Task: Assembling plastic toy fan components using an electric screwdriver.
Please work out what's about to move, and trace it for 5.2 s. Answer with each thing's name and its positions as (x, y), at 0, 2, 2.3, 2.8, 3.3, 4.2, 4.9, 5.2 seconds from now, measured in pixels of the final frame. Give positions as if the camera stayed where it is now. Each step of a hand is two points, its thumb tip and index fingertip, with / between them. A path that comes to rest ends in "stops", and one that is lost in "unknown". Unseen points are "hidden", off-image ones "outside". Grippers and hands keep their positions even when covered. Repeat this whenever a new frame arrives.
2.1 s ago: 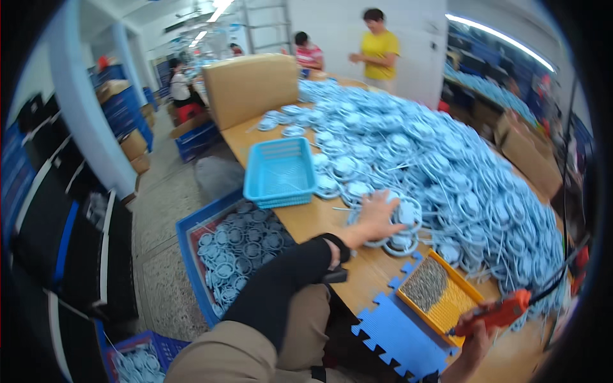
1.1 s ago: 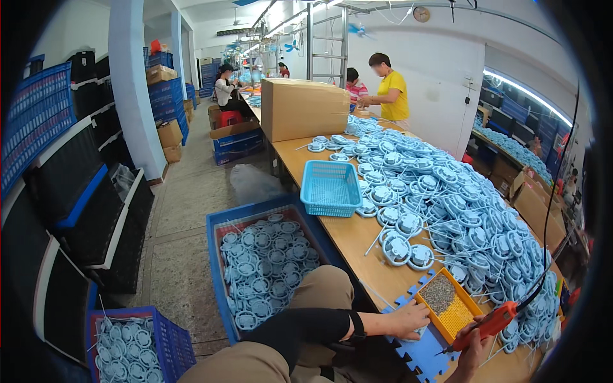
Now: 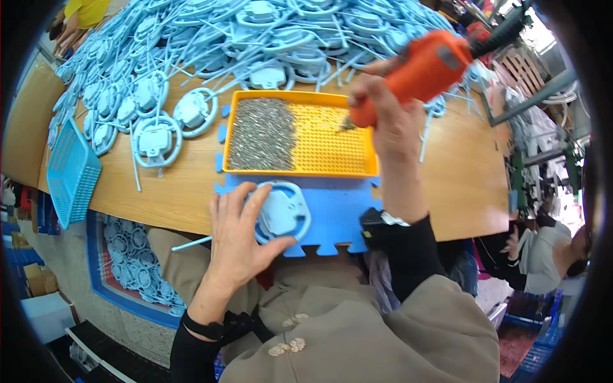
orange electric screwdriver: (414, 77) (448, 155) (441, 151) (465, 108) (433, 80) (404, 128) (365, 136) (412, 129)
light blue round fan part: (280, 212) (343, 209) (345, 209) (352, 207) stops
light blue round fan part: (274, 218) (278, 209) (277, 209) (279, 208) (283, 211) (291, 207) (293, 208) (261, 226)
left hand: (287, 235)/(268, 190) (344, 227)/(333, 187) (344, 226)/(334, 188) (350, 228)/(341, 187) (281, 240)/(262, 194) (294, 226)/(274, 190) (298, 223)/(277, 191) (263, 241)/(241, 207)
right hand: (378, 79)/(378, 68) (455, 177)/(398, 136) (430, 170)/(389, 141) (447, 113)/(417, 91) (412, 74)/(401, 73) (419, 132)/(351, 99) (295, 172)/(296, 157) (384, 138)/(345, 128)

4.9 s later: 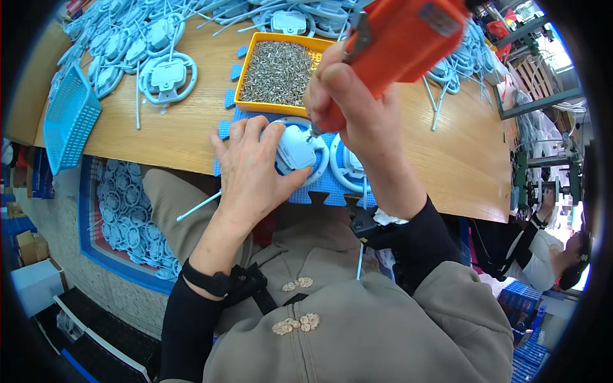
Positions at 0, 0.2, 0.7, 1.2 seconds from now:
orange electric screwdriver: (393, 48) (436, 53) (497, 117) (438, 64)
light blue round fan part: (352, 161) (352, 161) (368, 158) (78, 204)
light blue round fan part: (297, 150) (261, 166) hidden hidden
left hand: (301, 169)/(281, 130) (262, 185)/(241, 142) (374, 193)/(386, 149) (96, 219)/(60, 188)
right hand: (320, 69)/(315, 70) (412, 50)/(370, 47) (480, 109)/(465, 97) (409, 64)/(399, 56)

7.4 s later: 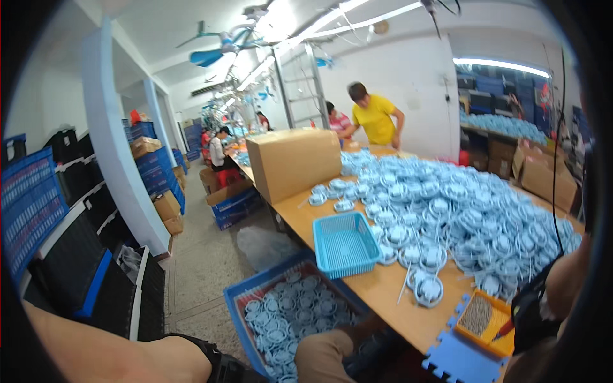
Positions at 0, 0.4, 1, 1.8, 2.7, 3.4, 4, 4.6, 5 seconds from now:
orange electric screwdriver: (508, 327) (508, 327) (508, 327) (508, 327) (508, 327) (508, 327) (523, 310) (527, 302) (537, 296)
light blue round fan part: hidden hidden hidden (393, 223) (468, 191) (456, 359) (454, 355) (456, 352) (457, 358)
turquoise plastic basket: (345, 244) (345, 244) (345, 244) (373, 214) (367, 240) stops
left hand: (135, 342)/(59, 215) (232, 353)/(170, 267) (401, 280)/(406, 254) (365, 261)/(365, 258) (367, 335)/(362, 322) (455, 382)/(468, 353) (436, 369)/(462, 354) (446, 369)/(468, 346) (483, 336)/(484, 331)

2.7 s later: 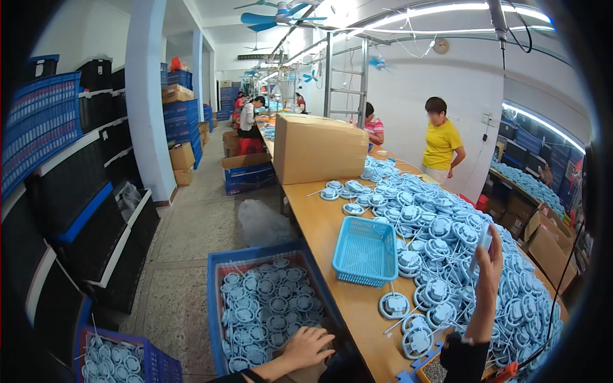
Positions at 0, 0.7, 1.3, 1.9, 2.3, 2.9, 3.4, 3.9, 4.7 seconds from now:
orange electric screwdriver: (505, 372) (505, 372) (490, 381) (496, 375) (508, 372) outside outside (526, 366) (525, 362)
light blue round fan part: (485, 239) outside outside outside outside outside outside stops
left hand: (333, 349)/(333, 334) outside outside outside outside outside outside (393, 373)/(398, 364) (395, 382)/(404, 373)
right hand: (479, 254)/(491, 229) outside outside/(507, 351) (485, 375)/(491, 367) (505, 370)/(503, 363) outside/(501, 371) outside (512, 371)/(515, 360) (503, 370)/(512, 356)

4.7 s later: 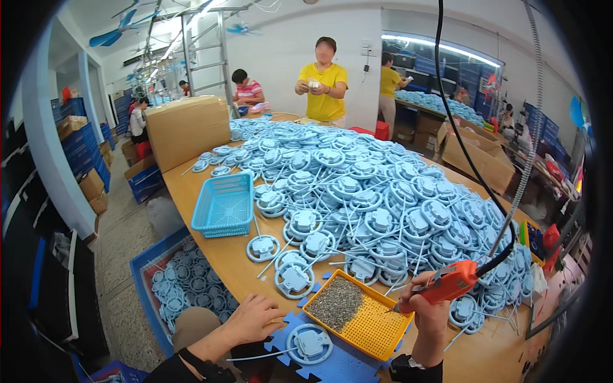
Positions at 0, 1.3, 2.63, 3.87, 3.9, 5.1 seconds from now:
orange electric screwdriver: (441, 286) (378, 292) stops
white speckled snack piece: hidden hidden (355, 122) hidden hidden (172, 338)
left hand: (279, 327)/(285, 315) (266, 253)/(272, 240) (250, 229)/(251, 219) (252, 237)/(253, 227) (247, 237)/(248, 227) (225, 261)/(226, 255)
right hand: (410, 299)/(417, 279) (378, 373)/(422, 352) (360, 125)/(360, 120) (362, 111)/(375, 117) (360, 110)/(373, 116) (191, 357)/(182, 330)

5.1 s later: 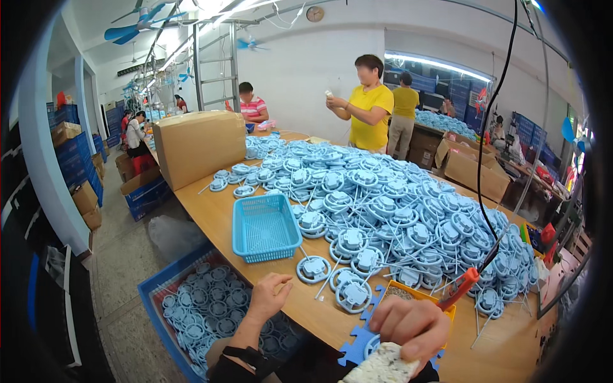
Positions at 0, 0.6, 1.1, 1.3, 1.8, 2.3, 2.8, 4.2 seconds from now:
white speckled snack piece: (383, 367) (438, 341) (438, 315) hidden hidden hidden (406, 366) hidden
left hand: (290, 286)/(289, 279) (331, 302)/(327, 281) (336, 306)/(329, 281) (338, 308)/(334, 282) (339, 309)/(337, 283) (337, 308)/(336, 282) (312, 305)/(318, 280) (379, 364)/(377, 338)
right hand: (413, 368)/(410, 347) (450, 347)/(447, 341) (451, 320)/(452, 312) (453, 332)/(453, 326) (447, 327)/(447, 317) (444, 332)/(446, 322) (421, 365)/(419, 354) (452, 311)/(453, 278)

